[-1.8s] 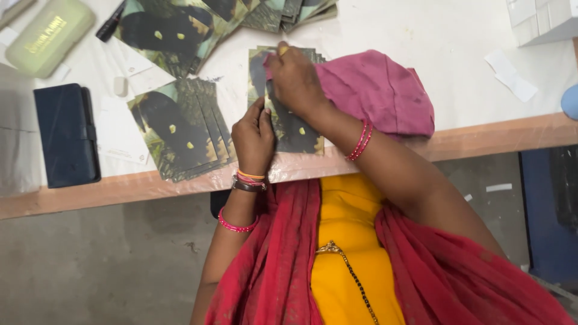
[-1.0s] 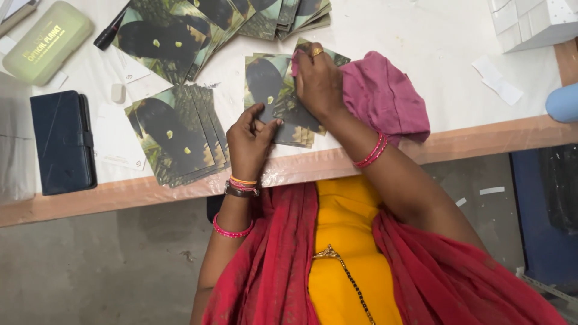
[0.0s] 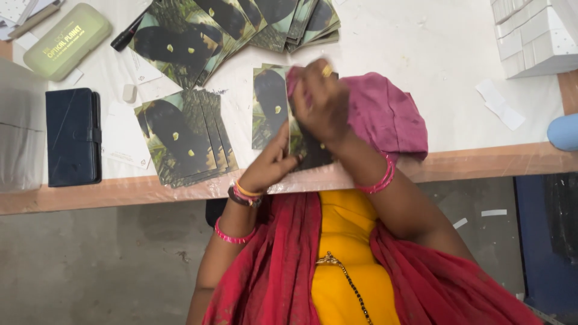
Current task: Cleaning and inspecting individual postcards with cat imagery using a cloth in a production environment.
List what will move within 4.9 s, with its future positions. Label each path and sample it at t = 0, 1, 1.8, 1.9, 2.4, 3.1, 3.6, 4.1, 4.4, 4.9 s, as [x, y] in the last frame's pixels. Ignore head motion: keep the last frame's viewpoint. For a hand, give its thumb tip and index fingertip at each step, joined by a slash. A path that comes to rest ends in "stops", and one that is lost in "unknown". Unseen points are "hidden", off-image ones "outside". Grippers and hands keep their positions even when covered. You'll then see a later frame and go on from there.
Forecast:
pink cloth: [381, 115] [374, 119] [392, 123] [381, 118] [378, 109] [375, 111] [371, 118] stops
black cat postcard: [316, 117] [312, 111] [319, 130] [324, 123] [301, 109] [216, 134] [314, 142] [327, 159] [319, 163] [329, 132]
left hand: [299, 159]/[298, 112] [294, 158]/[289, 123] [303, 181]/[301, 138] [295, 178]/[292, 135] [289, 153]/[277, 124] [187, 160]/[191, 155] [290, 154]/[262, 126] [361, 180]/[321, 110] [324, 179]/[276, 119] [284, 168]/[273, 135]
right hand: [301, 84]/[296, 77] [302, 90]/[294, 82] [352, 70]/[349, 65] [386, 51]/[380, 45] [402, 57]/[395, 51] [395, 62]/[394, 56] [338, 146]/[308, 143] [369, 176]/[317, 121] [350, 159]/[310, 151] [361, 119]/[306, 109]

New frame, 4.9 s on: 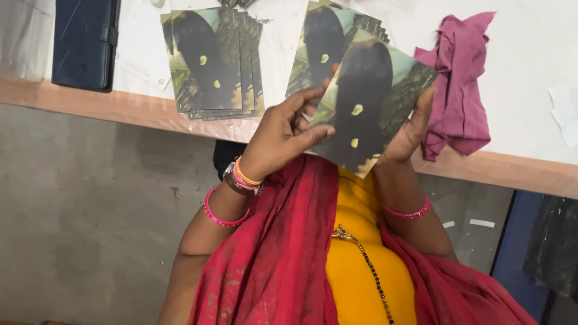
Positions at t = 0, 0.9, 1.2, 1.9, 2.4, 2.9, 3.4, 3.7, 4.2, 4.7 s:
pink cloth: [458, 86] [432, 88] [448, 87] [473, 80] [460, 76] [468, 69] [462, 74] [458, 80] [430, 91] [416, 94]
black cat postcard: [370, 102] [193, 70] stops
left hand: [327, 125]/[322, 86] [168, 76]/[153, 56] [271, 77]/[264, 52] [447, 41]/[458, 30] [427, 15]/[435, 14] [446, 24]/[448, 14] [444, 25]/[457, 7] [446, 32]/[465, 14] outside [347, 101]/[307, 18]
right hand: [433, 89]/[370, 63] [462, 29]/[490, 16] [487, 30]/[490, 26] [517, 47]/[515, 13] [488, 35]/[476, 42] [478, 30]/[470, 27] [447, 42]/[458, 22] [448, 45]/[460, 27] [438, 42]/[451, 33] [424, 38]/[440, 34]

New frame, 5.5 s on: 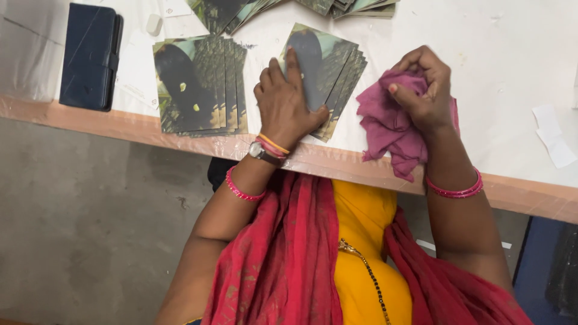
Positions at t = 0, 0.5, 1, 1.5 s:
pink cloth: [396, 122] [397, 134] [392, 136] [386, 135]
black cat postcard: [309, 77] [343, 91] [344, 95] [287, 61]
left hand: [324, 110]/[284, 49] [343, 122]/[313, 58] [339, 122]/[316, 59] [282, 81]/[266, 43]
right hand: [393, 80]/[403, 73] [357, 103]/[367, 96] [356, 107]/[351, 96] [364, 88]/[370, 93]

